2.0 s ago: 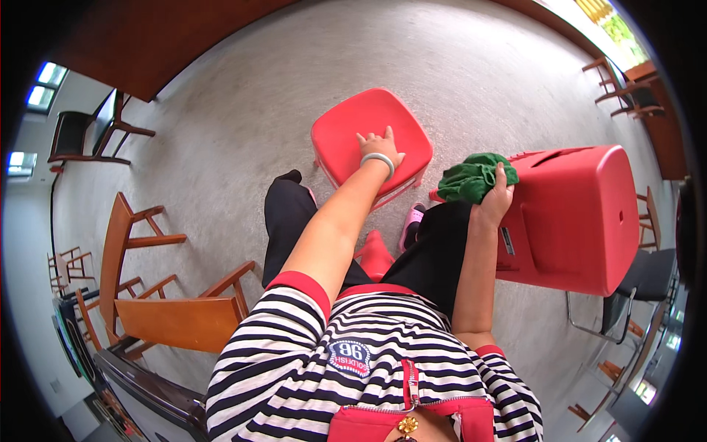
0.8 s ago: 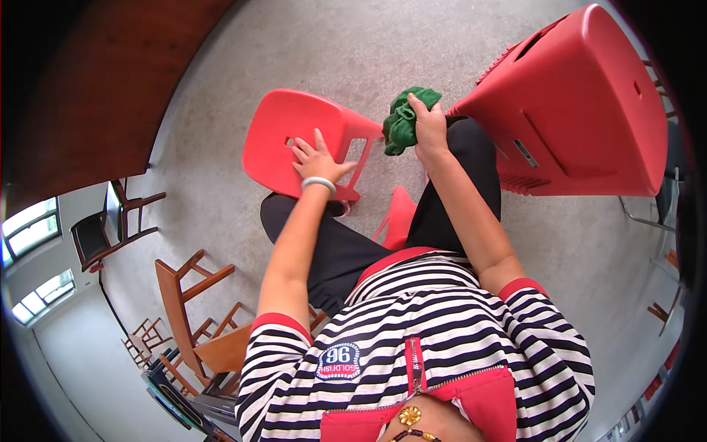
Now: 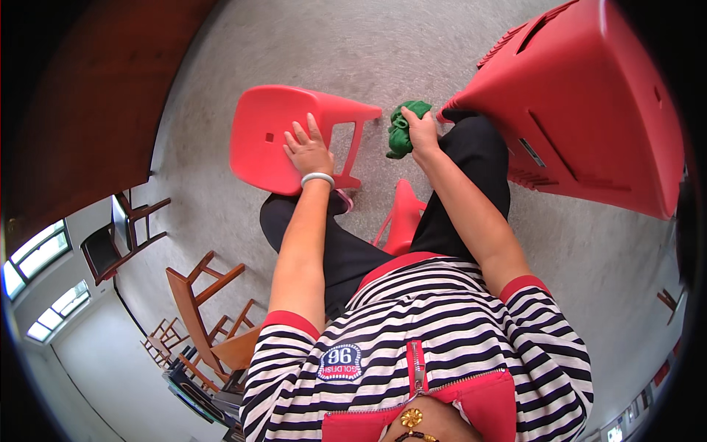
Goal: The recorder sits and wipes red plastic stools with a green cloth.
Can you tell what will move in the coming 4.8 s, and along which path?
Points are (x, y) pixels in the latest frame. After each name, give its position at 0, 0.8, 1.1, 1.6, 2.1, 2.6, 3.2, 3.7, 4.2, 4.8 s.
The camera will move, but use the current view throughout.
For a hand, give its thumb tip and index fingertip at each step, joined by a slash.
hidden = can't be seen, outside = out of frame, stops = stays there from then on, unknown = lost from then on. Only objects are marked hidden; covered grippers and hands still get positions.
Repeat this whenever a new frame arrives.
red plastic stool: (298, 138) (269, 125) (264, 130) (285, 122) (307, 132) (319, 134) (356, 132) (344, 132) (348, 133) (353, 129)
green cloth: (405, 127) (401, 90) (391, 100) (433, 74) (423, 78) (424, 80) (435, 69) (364, 85) (338, 96) (392, 109)
left hand: (329, 151)/(309, 114) (249, 132)/(219, 110) (230, 132)/(205, 114) (229, 141)/(223, 140) (253, 158)/(250, 162) (282, 167)/(280, 170) (342, 175)/(323, 186) (346, 174)/(310, 192) (362, 174)/(320, 186) (362, 173)/(318, 185)
right hand: (403, 108)/(408, 108) (399, 71)/(405, 72) (400, 73)/(402, 77) (446, 56)/(446, 62) (438, 59)/(438, 65) (436, 60)/(435, 64) (437, 52)/(443, 52) (365, 104)/(365, 92) (347, 115)/(335, 110) (403, 131)/(391, 124)

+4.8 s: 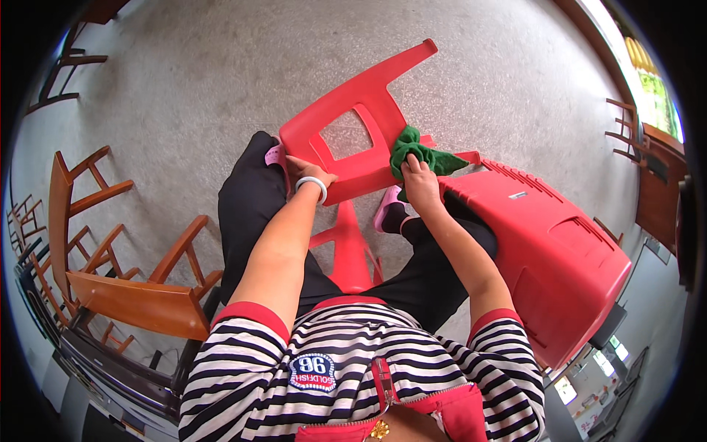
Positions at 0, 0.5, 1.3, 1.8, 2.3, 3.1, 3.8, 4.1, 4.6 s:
red plastic stool: (359, 133) (349, 129) (358, 133) (351, 141) (333, 134) (353, 135) (357, 126) stops
green cloth: (418, 155) (381, 110) (369, 102) (394, 99) (325, 116) (386, 127) (418, 150) (420, 148) (351, 169)
left hand: (333, 176)/(283, 157) (329, 176)/(281, 157) (330, 181)/(282, 162) (338, 180)/(287, 163) (300, 193)/(280, 165) (327, 175)/(279, 158) (327, 172)/(277, 155) (322, 173)/(274, 153) (321, 169)/(272, 153)
right hand: (410, 180)/(405, 165) (353, 102)/(352, 93) (325, 111)/(325, 109) (411, 51)/(410, 48) (267, 136)/(266, 132) (391, 149)/(391, 141) (461, 151)/(469, 146) (424, 159)/(435, 150) (343, 195)/(349, 182)

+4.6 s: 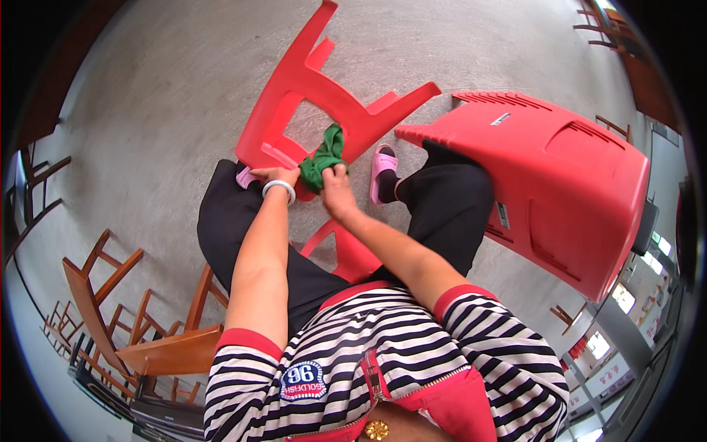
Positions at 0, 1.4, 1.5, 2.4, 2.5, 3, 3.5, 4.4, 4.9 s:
red plastic stool: (315, 113) (306, 117) (311, 121) (312, 110) (328, 116) (328, 118) (297, 113) stops
green cloth: (324, 158) (333, 140) (350, 115) (447, 76) (455, 85) (445, 94) (400, 79) (287, 91) (261, 26)
left hand: (299, 168)/(249, 172) (301, 164)/(252, 172) (300, 160)/(252, 169) (292, 122)/(296, 130) (282, 124)/(292, 128) (276, 122)/(262, 126) (295, 157)/(243, 155) (316, 168)/(252, 162) (312, 170)/(249, 163)
right hand: (326, 185)/(327, 170) (356, 129)/(346, 131) (388, 112)/(375, 113) (487, 104)/(480, 92) (481, 99)/(472, 85) (464, 99)/(447, 86) (421, 91)/(410, 83) (262, 123)/(249, 120) (269, 45)/(257, 36)

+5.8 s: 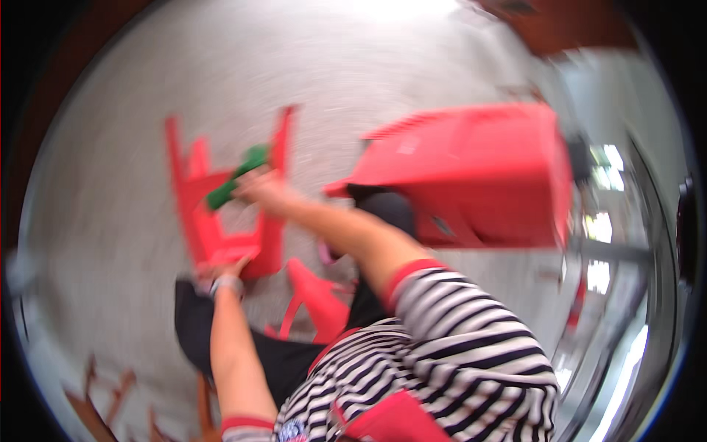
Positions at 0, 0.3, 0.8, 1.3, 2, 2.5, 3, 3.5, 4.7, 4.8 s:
red plastic stool: (230, 208) (239, 207) (233, 199) (241, 204) (240, 207) (238, 210) (242, 209) (251, 206) (242, 207) (242, 206)
green cloth: (239, 176) (246, 187) (271, 223) (294, 170) (273, 254) (268, 256) (268, 257) (272, 255) (304, 126) (303, 126)
left hand: (257, 261)/(218, 264) (249, 255)/(200, 264) (222, 241)/(195, 265) (232, 240)/(203, 260) (221, 247)/(199, 269) (215, 245)/(200, 269) (216, 247)/(202, 269) (210, 256)/(210, 261) (246, 253)/(206, 273) (246, 253)/(206, 272)
right hand: (262, 200)/(254, 198) (252, 203)/(248, 200) (264, 268)/(262, 261) (293, 192)/(289, 185) (282, 267)/(268, 260) (251, 279)/(245, 274) (257, 278)/(251, 272) (280, 272)/(275, 266) (297, 138)/(291, 128) (297, 140)/(291, 130)

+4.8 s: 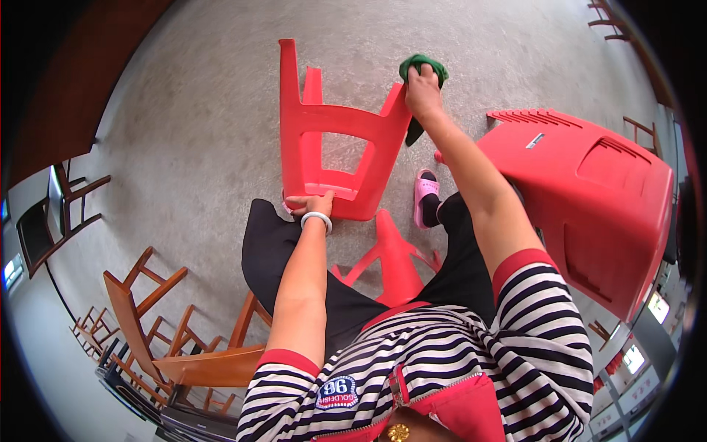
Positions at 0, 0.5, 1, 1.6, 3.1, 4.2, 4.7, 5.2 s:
red plastic stool: (339, 141) (336, 143) (338, 143) (333, 139) (354, 176) (354, 155) (342, 157) (339, 157)
green cloth: (422, 74) (394, 126) (405, 102) (410, 158) (464, 125) (403, 99) (349, 118) (330, 97)
left hand: (333, 190)/(284, 200) (329, 192)/(281, 202) (329, 193)/(282, 201) (363, 180)/(343, 177) (308, 192)/(322, 189) (307, 172)/(325, 170) (304, 178)/(332, 177) (303, 180)/(330, 181)
right hand: (413, 86)/(408, 75) (390, 149)/(379, 131) (398, 127)/(393, 113) (431, 125)/(423, 118) (496, 109)/(482, 100) (386, 97)/(393, 83) (294, 131)/(286, 116) (268, 113)/(260, 104)

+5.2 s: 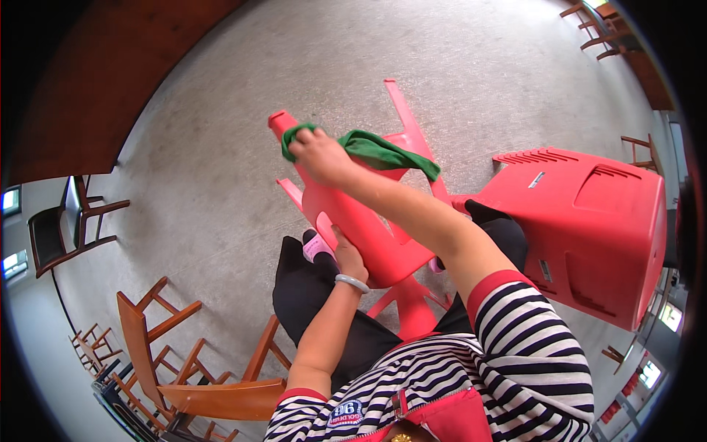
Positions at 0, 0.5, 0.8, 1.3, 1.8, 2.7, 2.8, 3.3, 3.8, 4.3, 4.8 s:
red plastic stool: (365, 204) (374, 194) (370, 186) (372, 182) (372, 193) (380, 198) (373, 196) (364, 175) (373, 183) (377, 182) (371, 174)
green cloth: (359, 149) (420, 130) (450, 165) (398, 232) (467, 181) (479, 205) (474, 196) (439, 126) (444, 206) (408, 203) (402, 231)
left hand: (332, 224)/(355, 226) (321, 216)/(341, 214) (318, 212)/(339, 204) (328, 207)/(354, 197) (322, 198)/(348, 188) (326, 212)/(351, 206) (319, 205)/(343, 199) (300, 190)/(322, 175) (307, 179)/(329, 180) (336, 180)/(357, 182) (317, 171)/(343, 171)
right hand: (303, 159)/(296, 151) (420, 132)/(422, 125) (447, 171)/(449, 166) (393, 260)/(388, 253) (477, 187)/(482, 178) (479, 202)/(479, 198) (472, 191)/(472, 188) (430, 129)/(440, 120) (433, 210)/(445, 205) (384, 210)/(392, 201) (386, 261)/(385, 257)

